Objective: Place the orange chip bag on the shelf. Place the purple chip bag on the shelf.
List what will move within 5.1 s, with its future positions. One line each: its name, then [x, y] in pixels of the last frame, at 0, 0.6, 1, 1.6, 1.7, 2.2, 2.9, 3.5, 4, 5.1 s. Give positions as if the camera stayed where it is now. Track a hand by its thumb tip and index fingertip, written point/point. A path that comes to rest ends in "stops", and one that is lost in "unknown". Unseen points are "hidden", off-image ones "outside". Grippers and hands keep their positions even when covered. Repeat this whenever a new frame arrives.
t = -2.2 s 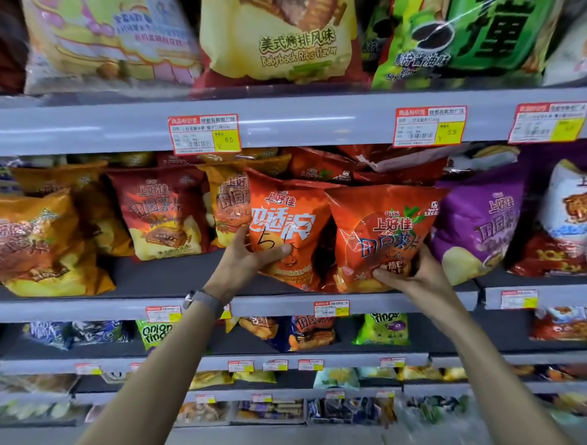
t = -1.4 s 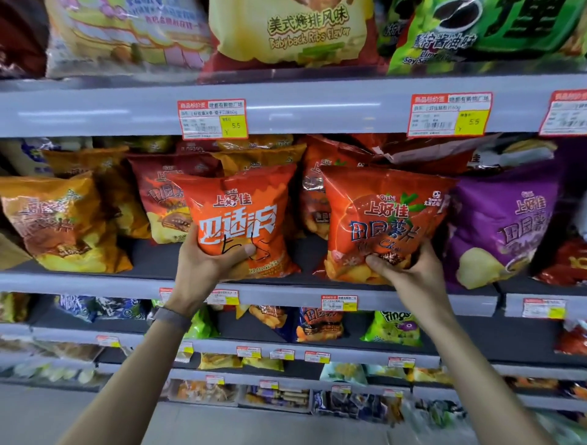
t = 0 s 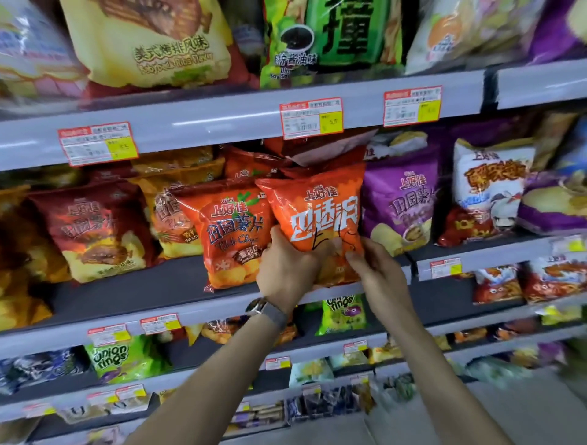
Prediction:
purple chip bag: [401, 202] [401, 202] [401, 202] [401, 202] [401, 202] [401, 202] [401, 202] [405, 199] [419, 200] [403, 267]
white crab-flavor snack bag: [486, 191] [486, 191] [486, 191] [486, 191] [486, 191] [486, 191] [486, 191] [486, 191] [486, 192] [404, 193]
left hand: [344, 238]/[296, 231] [338, 249]/[299, 231] [324, 255]/[299, 242] [281, 323]/[280, 300] [273, 340]/[276, 322] [302, 388]/[299, 351] [431, 253]/[382, 216] [430, 225]/[382, 210] [442, 218]/[393, 200] [439, 304]/[382, 279]
right hand: [348, 247]/[348, 235] [341, 253]/[352, 233] [341, 255]/[348, 238] [334, 303]/[350, 275] [328, 323]/[347, 291] [362, 389]/[379, 357] [510, 253]/[516, 232] [488, 211]/[508, 192] [485, 211]/[497, 194] [411, 224]/[421, 206]

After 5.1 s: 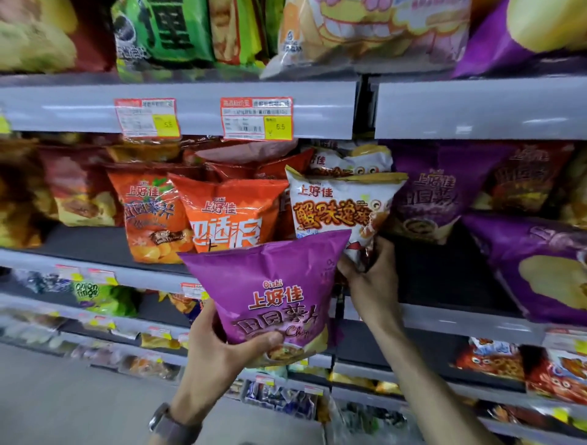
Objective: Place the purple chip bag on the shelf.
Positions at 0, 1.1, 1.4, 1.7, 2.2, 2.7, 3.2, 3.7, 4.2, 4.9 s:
purple chip bag: [272, 298] [469, 235] [451, 235] [445, 234] [443, 239] [436, 242] stops
white crab-flavor snack bag: [341, 216] [327, 229] stops
purple chip bag: [541, 271] [541, 271] [541, 271] [541, 271] [541, 271] [541, 271] [541, 271] [566, 267] [585, 272] outside
left hand: [289, 353]/[254, 303] [475, 262]/[433, 223] [439, 269]/[412, 235] [409, 274]/[405, 227] [403, 299]/[402, 260] [411, 318]/[421, 285] [536, 316]/[510, 299] outside/[531, 244] outside/[542, 257] outside
right hand: [336, 252]/[359, 235] [489, 268]/[487, 246] [452, 274]/[469, 255] [431, 280]/[466, 254] [434, 288]/[463, 262] [453, 313]/[483, 280] [586, 323]/outside outside outside outside

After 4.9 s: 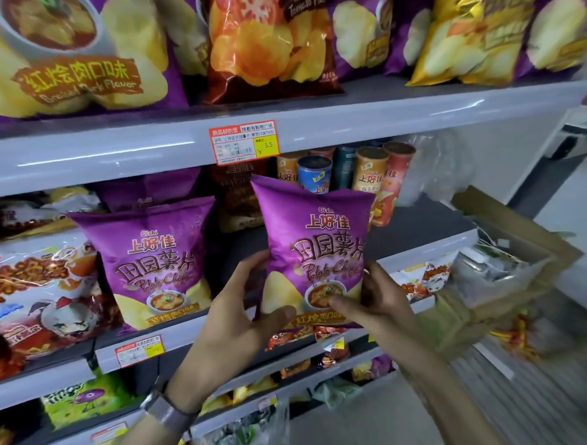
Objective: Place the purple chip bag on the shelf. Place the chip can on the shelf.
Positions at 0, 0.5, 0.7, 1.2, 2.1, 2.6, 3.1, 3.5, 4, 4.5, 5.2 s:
purple chip bag: [315, 255] [443, 183] [477, 98] outside outside [397, 26] stops
blue chip can: [315, 179] [315, 179] [315, 179] [315, 179] [315, 179] [315, 179] [315, 179] [315, 199] [308, 199] [262, 215] [257, 212]
golden-orange chip can: [369, 179] [369, 179] [369, 179] [369, 179] [369, 179] [369, 179] [369, 179] [369, 179] [369, 187] [356, 192] [311, 195]
left hand: [295, 313]/[274, 255] [426, 260]/[407, 176] [485, 163]/[444, 63] [394, 17]/outside [384, 69]/[363, 2] [450, 157]/[411, 132] [355, 240]/[335, 222] [329, 238]/[302, 223] [321, 228]/[299, 223] [281, 245]/[252, 234] [275, 242]/[246, 230]
right hand: [331, 304]/[338, 266] [481, 234]/[489, 168] [516, 138]/[517, 83] outside [442, 62]/[444, 22] [483, 141]/[473, 115] [400, 235]/[392, 217] [372, 234]/[377, 212] [356, 218]/[369, 209] [339, 222]/[353, 218] [294, 231]/[310, 220]

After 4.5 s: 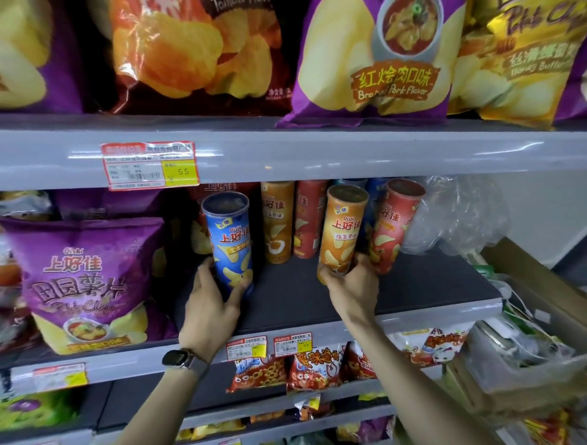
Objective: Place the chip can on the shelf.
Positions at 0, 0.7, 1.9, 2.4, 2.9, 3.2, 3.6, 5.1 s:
blue chip can: [230, 243] [226, 238] [227, 239] [226, 240] [226, 237] [302, 251] [385, 236] [390, 232]
golden-orange chip can: [341, 233] [282, 231] [283, 242] stops
red chip can: [394, 226] [394, 226] [390, 226] [323, 233] [319, 232] [322, 236] [326, 242] [326, 242]
left hand: [246, 280]/[218, 262] [240, 276]/[212, 257] [241, 278]/[212, 258] [240, 279]/[213, 259] [242, 277]/[215, 257] [292, 307]/[279, 265] [281, 284]/[258, 252] [441, 254]/[423, 228]
right hand: [320, 263]/[340, 260] [264, 267]/[289, 255] [361, 249]/[388, 246] [308, 268]/[321, 247] [312, 269]/[330, 247] [281, 303]/[298, 267] [364, 262]/[381, 249] [513, 239]/[504, 224]

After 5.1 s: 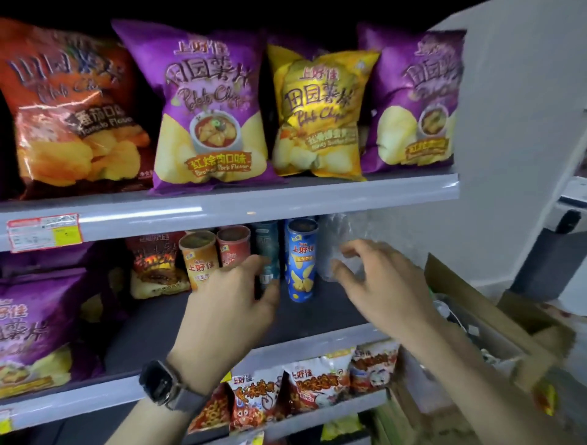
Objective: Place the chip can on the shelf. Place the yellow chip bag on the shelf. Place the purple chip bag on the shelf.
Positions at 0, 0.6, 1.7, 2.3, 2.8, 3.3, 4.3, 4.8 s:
yellow chip bag: [319, 112] [319, 112] [343, 86] [294, 89] [452, 72] [427, 115] [414, 120] [414, 120]
purple chip bag: [415, 99] [415, 99] [452, 92] [337, 106] [320, 109] stops
left hand: [275, 277]/[272, 258] [356, 104]/[300, 47] [394, 73]/[289, 28] [364, 72]/[270, 16] [563, 44]/[418, 13] [495, 125]/[411, 67] [392, 142]/[364, 130] [92, 101]/[62, 60]
right hand: [332, 261]/[340, 250] [439, 108]/[473, 62] [460, 115]/[471, 90] [347, 121]/[364, 96] [539, 106]/[473, 71] [439, 150]/[434, 137] [414, 148]/[403, 130] [215, 121]/[250, 56]

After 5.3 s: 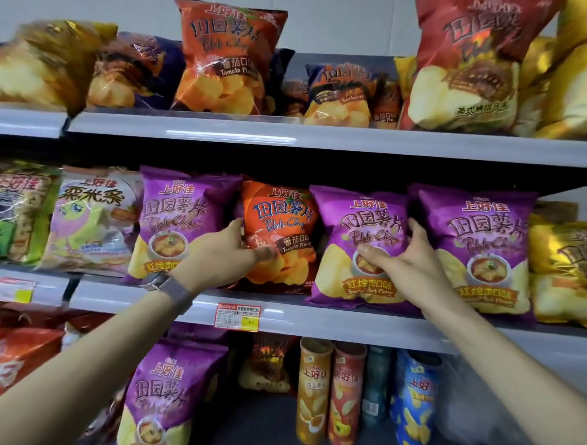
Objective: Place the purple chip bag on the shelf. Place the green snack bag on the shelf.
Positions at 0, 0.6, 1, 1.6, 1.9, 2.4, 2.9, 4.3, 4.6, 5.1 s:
purple chip bag: [179, 225] [179, 225] [182, 227] [110, 217] [63, 231] [96, 251] [242, 218] [265, 231] stops
red-orange tomato chip bag: [280, 234] [272, 234] [266, 235] [244, 231] [202, 229] [171, 219] stops
left hand: [278, 246]/[250, 223] [178, 217]/[158, 197] [186, 218]/[176, 221] [108, 196]/[119, 198] [49, 215]/[69, 222] [78, 238]/[92, 232] [247, 206]/[240, 206] [231, 274]/[218, 243] [131, 291]/[130, 278] outside
right hand: [355, 247]/[398, 219] [257, 259]/[296, 216] [253, 240]/[297, 209] [245, 240]/[280, 217] [200, 254]/[238, 214] [180, 247]/[213, 212] [245, 249]/[280, 206] [246, 296]/[263, 250] [160, 297]/[172, 270] [26, 242]/[64, 217]

